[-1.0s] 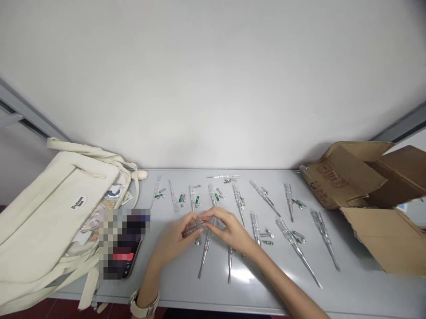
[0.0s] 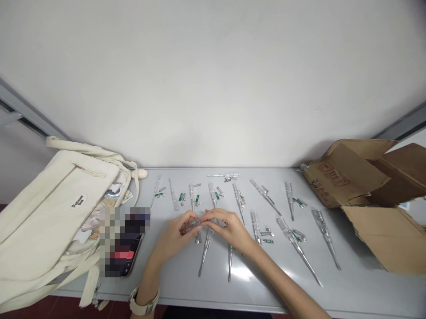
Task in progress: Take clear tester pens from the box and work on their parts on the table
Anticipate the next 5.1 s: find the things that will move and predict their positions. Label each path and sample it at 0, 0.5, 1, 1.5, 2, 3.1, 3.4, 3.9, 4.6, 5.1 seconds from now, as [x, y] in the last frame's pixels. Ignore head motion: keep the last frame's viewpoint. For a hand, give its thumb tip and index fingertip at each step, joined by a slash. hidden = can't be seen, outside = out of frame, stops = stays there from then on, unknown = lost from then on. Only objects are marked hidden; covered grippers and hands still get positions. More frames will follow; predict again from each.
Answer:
clear tester pen: [190, 225] [190, 226] [189, 225] [188, 226] [179, 221] [165, 216] [166, 216] [177, 219] [185, 224] [184, 224]
left hand: [201, 226]/[198, 225] [201, 226]/[198, 226] [200, 225]/[198, 225] [200, 225]/[197, 225] [191, 218]/[187, 224] [175, 209]/[171, 217] [176, 210]/[171, 219] [186, 217]/[182, 224] [193, 223]/[189, 229] [193, 223]/[190, 229]
right hand: [205, 223]/[200, 222] [204, 223]/[201, 224] [204, 222]/[199, 222] [204, 221]/[201, 222] [208, 221]/[205, 222] [181, 227]/[180, 226] [186, 228]/[178, 220] [198, 214]/[191, 209] [200, 219]/[194, 205] [196, 218]/[197, 218]

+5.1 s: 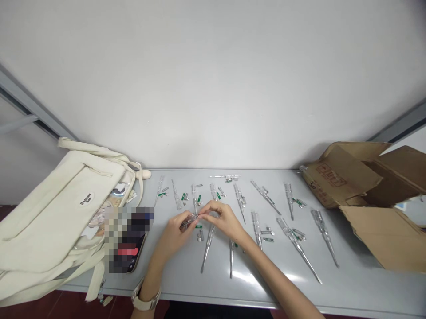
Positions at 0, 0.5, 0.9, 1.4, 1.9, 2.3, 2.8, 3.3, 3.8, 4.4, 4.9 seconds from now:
clear tester pen: [188, 222] [185, 220] [179, 217] [171, 214] [177, 215] [183, 219] [184, 221] [182, 218] [182, 218] [184, 216] [182, 219]
small metal pen cap: hidden hidden hidden hidden [193, 206] [192, 213] [192, 215] [186, 212] [185, 211] [187, 210] [186, 214]
left hand: [196, 220]/[193, 226] [193, 218]/[192, 223] [188, 214]/[183, 221] [181, 210]/[174, 220] [185, 213]/[181, 220] [192, 217]/[189, 223] [192, 218]/[191, 223] [189, 215]/[189, 218] [188, 215]/[189, 218] [187, 215]/[188, 216] [190, 218]/[189, 223]
right hand: [199, 215]/[200, 216] [199, 218]/[192, 216] [201, 213]/[194, 211] [186, 226]/[185, 226] [195, 211]/[193, 207] [194, 213]/[192, 209] [193, 214]/[193, 212] [193, 215]/[184, 210] [193, 215]/[184, 206] [194, 213]/[186, 203] [194, 217]/[183, 210]

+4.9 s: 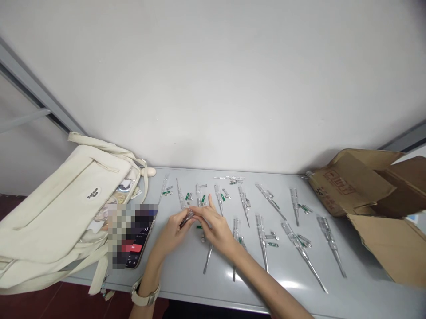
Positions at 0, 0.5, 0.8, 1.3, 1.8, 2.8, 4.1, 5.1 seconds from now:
clear tester pen: [186, 219] [188, 219] [189, 220] [194, 217] [193, 222] [189, 224] [177, 228] [193, 225]
clear tester pen: [331, 244] [331, 244] [331, 244] [331, 244] [331, 244] [331, 244] [325, 221] [238, 216]
left hand: [194, 218]/[193, 223] [196, 218]/[194, 223] [197, 220]/[196, 225] [196, 216]/[195, 220] [197, 218]/[196, 220] [195, 221]/[193, 226] [194, 222]/[192, 229] [196, 221]/[193, 234]
right hand: [199, 217]/[188, 209] [197, 213]/[194, 207] [202, 218]/[194, 211] [205, 218]/[201, 200] [206, 212]/[209, 192] [223, 197]/[215, 201] [317, 216]/[324, 222] [239, 206]/[243, 209]

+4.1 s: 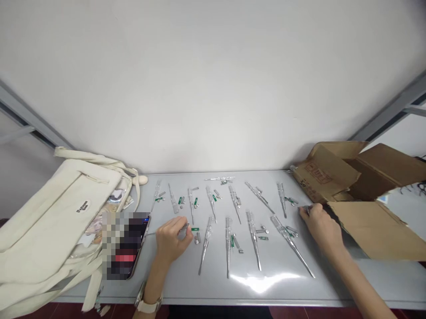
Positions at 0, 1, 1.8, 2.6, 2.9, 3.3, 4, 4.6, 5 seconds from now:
clear tester pen: [170, 232] [184, 228] [184, 229] [190, 227] [188, 225] [190, 225] [194, 227] [189, 224] [189, 223]
clear tester pen: [308, 211] [215, 212] [218, 210] [223, 219] [229, 213] [227, 212] [228, 214] [229, 209] [228, 206]
left hand: [186, 225]/[185, 232] [186, 223]/[184, 236] [191, 222]/[191, 233] [197, 220]/[199, 233] [193, 218]/[192, 230] [194, 219]/[193, 232] [202, 227]/[202, 232] [200, 221]/[202, 217] [198, 221]/[200, 218]
right hand: [301, 207]/[309, 212] [219, 203]/[222, 205] [223, 202]/[227, 204] [230, 209]/[235, 211] [244, 202]/[247, 204] [238, 202]/[241, 204] [237, 204]/[242, 207] [244, 199]/[244, 203] [235, 200]/[235, 205]

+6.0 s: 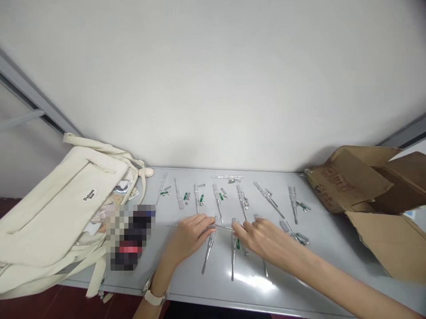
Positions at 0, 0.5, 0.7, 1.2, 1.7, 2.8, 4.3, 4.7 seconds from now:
clear tester pen: [196, 226] [198, 227] [198, 228] [199, 228] [199, 229] [192, 214] [171, 214] [172, 216]
clear tester pen: [244, 231] [247, 233] [250, 234] [256, 240] [251, 237] [287, 230] [323, 225] [324, 223]
left hand: [214, 229]/[215, 224] [217, 232]/[217, 227] [218, 232]/[218, 227] [217, 232]/[217, 229] [217, 232]/[218, 229] [194, 217]/[198, 205] [173, 216]/[174, 208] [175, 215]/[175, 208]
right hand: [245, 228]/[245, 237] [238, 237]/[259, 245] [240, 232]/[260, 243] [238, 230]/[256, 245] [238, 238]/[259, 252] [278, 231]/[284, 244] [338, 254]/[320, 231] [338, 251]/[315, 227]

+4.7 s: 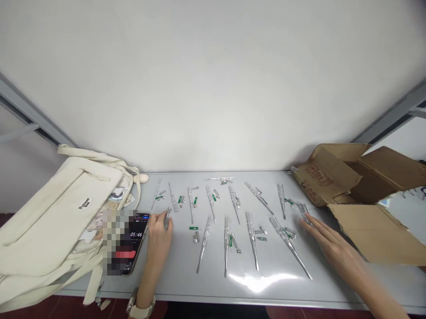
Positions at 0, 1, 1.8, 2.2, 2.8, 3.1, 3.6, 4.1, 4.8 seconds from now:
clear tester pen: [167, 219] [161, 227] stops
clear tester pen: [307, 216] [309, 226] stops
clear tester pen: [157, 191] [157, 191] [139, 185] [147, 193] [149, 193] [148, 192] [149, 195] [188, 206] [197, 209]
small green circuit board: [160, 198] [160, 198] [160, 198] [160, 198] [158, 197] [159, 197] [159, 199] [202, 206] [211, 212]
left hand: [169, 218]/[169, 212] [157, 187]/[154, 188] [146, 181]/[146, 183] [154, 197]/[156, 194] [158, 198]/[157, 196] [158, 198]/[158, 198] [156, 198]/[155, 200] [199, 208]/[198, 209] [208, 212]/[206, 215]
right hand: [321, 241]/[300, 221] [222, 216]/[211, 213] [163, 190]/[163, 192] [164, 190]/[162, 190] [157, 199]/[159, 197] [177, 196]/[177, 194] [216, 203]/[215, 203] stops

